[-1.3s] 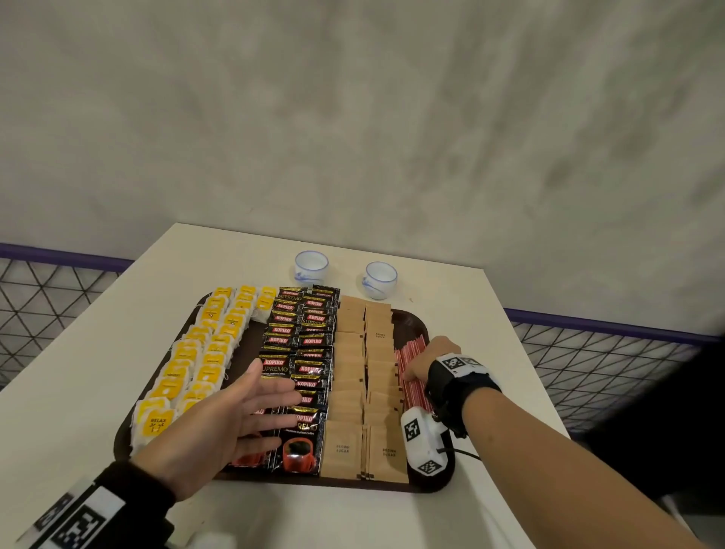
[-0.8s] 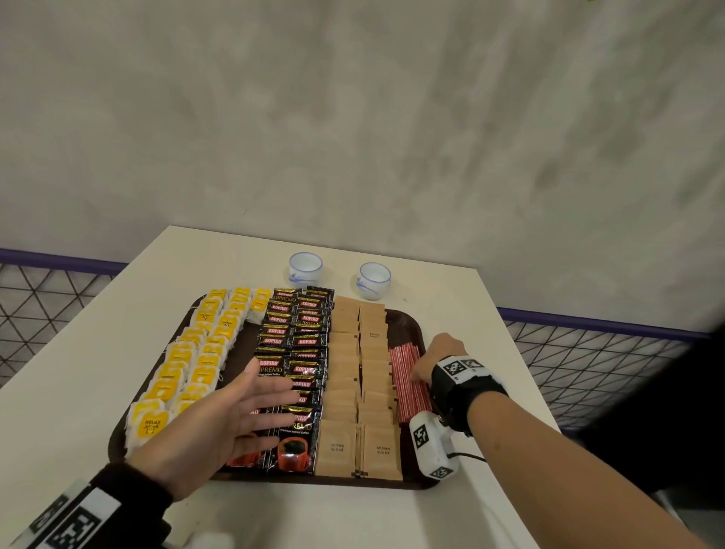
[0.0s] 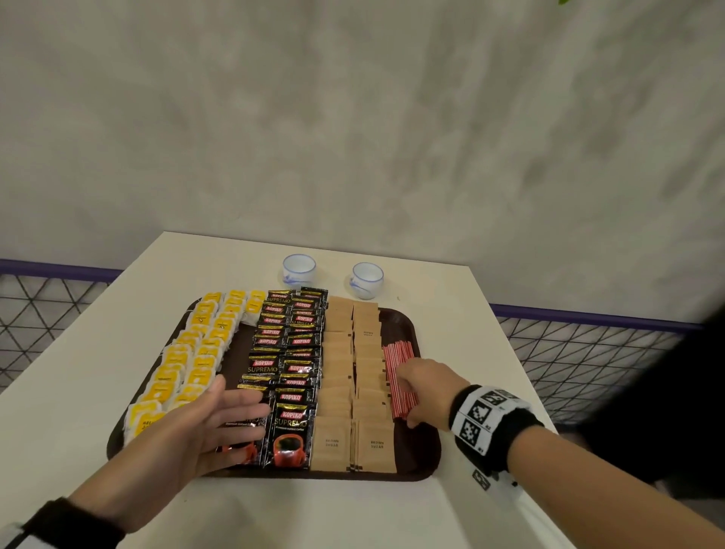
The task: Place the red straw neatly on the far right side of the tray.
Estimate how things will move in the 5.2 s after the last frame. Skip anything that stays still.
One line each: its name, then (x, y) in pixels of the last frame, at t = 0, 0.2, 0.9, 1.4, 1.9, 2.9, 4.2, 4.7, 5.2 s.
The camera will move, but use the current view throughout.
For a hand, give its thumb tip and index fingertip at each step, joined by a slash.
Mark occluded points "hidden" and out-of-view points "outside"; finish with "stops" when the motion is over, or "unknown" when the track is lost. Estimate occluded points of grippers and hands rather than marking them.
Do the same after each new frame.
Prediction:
bundle of red straws: (402, 378) (403, 380) (401, 380) (402, 379) (403, 378) (403, 380) (409, 399) stops
brown tray of sachets: (285, 383) (285, 383) (285, 383) (285, 383) (285, 383) (285, 383) (287, 387) (288, 403) (288, 403)
left hand: (227, 380)/(264, 400) (220, 382)/(260, 403) (223, 384)/(262, 403) (226, 381)/(265, 401) (225, 377)/(265, 397) (197, 382)/(242, 399) (126, 447)/(133, 425) (118, 477)/(118, 446) (256, 310)/(249, 286)
right hand: (408, 420)/(404, 397) (402, 423)/(393, 388) (395, 416)/(379, 397) (409, 413)/(400, 386) (414, 413)/(413, 395) (416, 414)/(420, 395) (429, 457)/(429, 444) (442, 470)/(451, 452) (394, 330)/(397, 310)

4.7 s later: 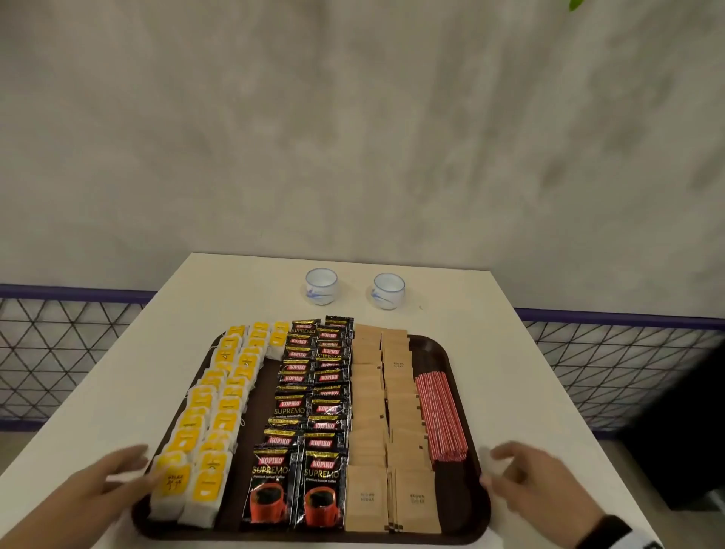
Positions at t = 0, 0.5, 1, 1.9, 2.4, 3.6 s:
small white and blue cup: (322, 285) (322, 285) (322, 285) (364, 290) (459, 324) (487, 360)
small white and blue cup: (387, 291) (387, 291) (387, 291) (474, 350) (512, 426) (499, 417)
left hand: (164, 492)/(163, 462) (285, 326)/(276, 303) (325, 298)/(310, 262) (366, 301)/(358, 281) (456, 340)/(452, 307) (480, 384)/(484, 329)
right hand: (477, 483)/(485, 464) (420, 341)/(422, 321) (377, 297)/(379, 264) (459, 352)/(465, 329) (484, 431)/(497, 377) (480, 430)/(503, 377)

